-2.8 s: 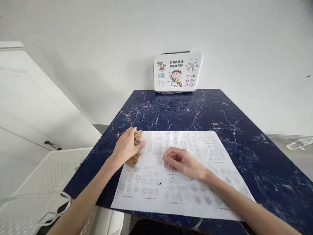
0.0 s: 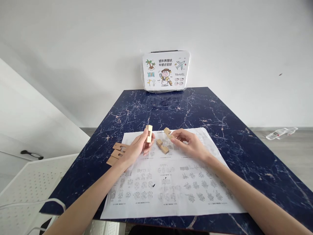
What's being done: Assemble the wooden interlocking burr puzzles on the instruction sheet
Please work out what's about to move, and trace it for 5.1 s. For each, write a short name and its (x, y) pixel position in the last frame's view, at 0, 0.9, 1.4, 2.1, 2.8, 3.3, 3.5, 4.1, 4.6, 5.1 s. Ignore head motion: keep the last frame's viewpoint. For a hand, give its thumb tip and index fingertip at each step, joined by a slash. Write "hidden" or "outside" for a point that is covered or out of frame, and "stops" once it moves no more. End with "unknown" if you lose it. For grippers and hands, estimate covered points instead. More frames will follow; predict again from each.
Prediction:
pale notched wooden block: (149, 134) (159, 135) (161, 137) (160, 139) (160, 138) (160, 136) (160, 137) (161, 136) (163, 136) (164, 138)
pale notched wooden block: (169, 134) (162, 139) (159, 141) (159, 143) (157, 142) (157, 142) (160, 143) stops
left hand: (150, 128)/(155, 141) (163, 145)/(163, 140) (165, 147)/(164, 141) (166, 148)/(166, 148) (166, 147)/(167, 146) (166, 145)/(167, 147) (160, 138)/(167, 145) (161, 140)/(163, 144) (162, 140)/(161, 146) (161, 139)/(158, 151)
right hand: (171, 139)/(172, 138) (168, 143)/(167, 139) (170, 145)/(166, 144) (169, 146)/(167, 144) (170, 148)/(165, 151) (171, 147)/(162, 149) (171, 146)/(164, 146) (165, 146)/(166, 146) (166, 148)/(166, 148) (165, 151)/(164, 151)

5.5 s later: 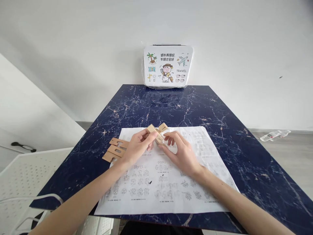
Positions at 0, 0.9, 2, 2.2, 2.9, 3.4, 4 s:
pale notched wooden block: (160, 130) (152, 131) (158, 143) (158, 144) (158, 144) stops
pale notched wooden key block: hidden (166, 132) (164, 141) (164, 141) (164, 143) stops
left hand: (157, 132)/(151, 144) (152, 130)/(152, 137) (157, 136)/(162, 135) (158, 138)/(162, 136) (158, 137)/(161, 139) (157, 134)/(158, 141) (156, 134)/(159, 138)
right hand: (163, 145)/(163, 139) (173, 133)/(169, 134) (167, 144)/(162, 141) (167, 145)/(162, 141) (167, 146)/(161, 141) stops

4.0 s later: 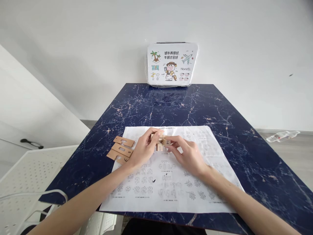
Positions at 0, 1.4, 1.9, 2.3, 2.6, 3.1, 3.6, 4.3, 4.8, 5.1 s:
pale notched wooden block: (159, 142) (164, 138) (165, 139) (169, 136) (194, 128) (208, 130) stops
pale notched wooden block: (159, 136) (159, 134) (160, 140) (163, 134) (190, 127) (203, 129) stops
pale notched wooden key block: (166, 142) (167, 138) (169, 139) (174, 134) (198, 128) (211, 130) stops
flat slotted wooden plank marked 1: (124, 141) (124, 141) (124, 141) (124, 141) (124, 141) (135, 141) (174, 139) (170, 142) (175, 138) (175, 137)
flat slotted wooden plank marked 2: (122, 149) (122, 149) (122, 149) (122, 149) (122, 149) (131, 149) (169, 147) (165, 149) (164, 147) (163, 147)
flat notched wooden plank marked 3: (117, 157) (117, 157) (117, 157) (117, 157) (117, 157) (131, 156) (171, 155) (162, 157) stops
left hand: (160, 132)/(163, 136) (171, 148)/(167, 133) (171, 152)/(168, 132) (172, 150)/(166, 123) (137, 152)/(137, 134) (133, 158)/(136, 137) (167, 146)/(169, 134) (163, 148)/(155, 146) (162, 144)/(155, 144) (164, 149)/(157, 146)
right hand: (169, 145)/(165, 140) (175, 137)/(171, 133) (173, 137)/(172, 146) (176, 131)/(177, 143) (201, 126)/(201, 133) (216, 127)/(216, 131) (179, 141)/(173, 138) (174, 142)/(177, 143) (177, 138)/(181, 143) (178, 138)/(178, 137)

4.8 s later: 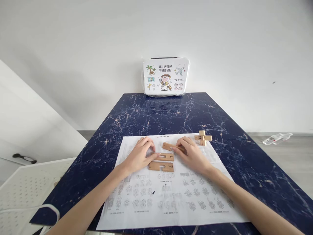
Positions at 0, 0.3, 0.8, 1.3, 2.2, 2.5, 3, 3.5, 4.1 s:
flat slotted wooden plank marked 2: (163, 157) (162, 156) (156, 139) (156, 134) (161, 139) (164, 142) (168, 147) (162, 156) (157, 155)
flat notched wooden plank marked 3: (161, 166) (161, 166) (162, 166) (167, 147) (168, 144) (168, 144) (168, 146) (162, 154) (165, 156)
left hand: (161, 154)/(154, 154) (163, 159)/(156, 155) (153, 139)/(156, 145) (154, 139)/(157, 135) (159, 150)/(162, 136) (162, 155)/(167, 138) (165, 155)/(162, 133) (166, 150)/(165, 152) (158, 141)/(161, 154)
right hand: (175, 147)/(179, 152) (176, 147)/(176, 146) (165, 170)/(167, 166) (174, 149)/(172, 154) (172, 147)/(175, 157) (172, 147)/(174, 157) (169, 149)/(175, 160) (166, 159)/(169, 167) (165, 159)/(168, 168)

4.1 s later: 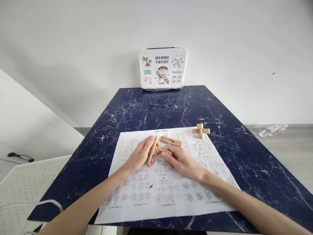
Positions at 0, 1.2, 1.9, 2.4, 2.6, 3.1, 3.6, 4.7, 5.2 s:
flat slotted wooden plank marked 1: (171, 141) (171, 141) (167, 142) (170, 142) (170, 143) (174, 131) (170, 136) (164, 141) (160, 147)
flat slotted wooden plank marked 2: (153, 150) (153, 152) (149, 151) (148, 139) (148, 136) (153, 136) (156, 138) (152, 140) (162, 149)
flat notched wooden plank marked 3: (161, 151) (160, 152) (159, 151) (153, 137) (152, 133) (154, 133) (159, 136) (159, 139) (159, 142)
left hand: (154, 136)/(158, 149) (156, 137)/(155, 148) (154, 136)/(159, 140) (147, 134)/(149, 133) (149, 134)/(147, 136) (154, 138)/(151, 139) (154, 138)/(155, 140) (154, 139)/(155, 141) (153, 139)/(162, 140)
right hand: (161, 154)/(165, 163) (160, 154)/(162, 161) (168, 143)/(166, 149) (170, 144)/(172, 142) (169, 144)/(173, 144) (177, 131)/(178, 142) (174, 139)/(172, 145) (171, 142)/(168, 145) (167, 148)/(163, 148)

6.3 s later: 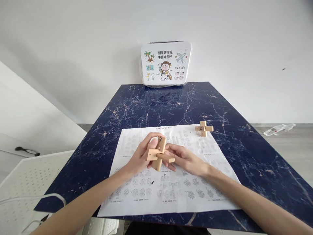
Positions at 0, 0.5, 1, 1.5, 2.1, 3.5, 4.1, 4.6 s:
pale notched wooden block: (203, 128) (203, 128) (203, 128) (203, 128) (203, 128) (201, 127) (204, 124) (211, 124)
pale notched wooden key block: (209, 129) (209, 129) (209, 129) (209, 129) (209, 129) hidden (210, 127) (216, 128)
flat slotted wooden plank marked 1: (155, 155) (153, 155) (184, 120) (191, 118) stops
flat slotted wooden plank marked 2: (167, 158) (167, 156) (181, 126) (186, 122) stops
flat notched wooden plank marked 3: (159, 153) (160, 155) (178, 119) (193, 123) stops
left hand: (158, 140)/(165, 139) (154, 142)/(163, 145) (152, 131)/(159, 133) (164, 142)/(165, 146) (165, 157)/(166, 162) stops
right hand: (165, 154)/(163, 160) (166, 152)/(163, 156) (182, 127)/(183, 130) (178, 130)/(178, 135) (171, 139)/(172, 143) (202, 117)/(199, 131) (200, 119)/(199, 127) (202, 119)/(197, 130)

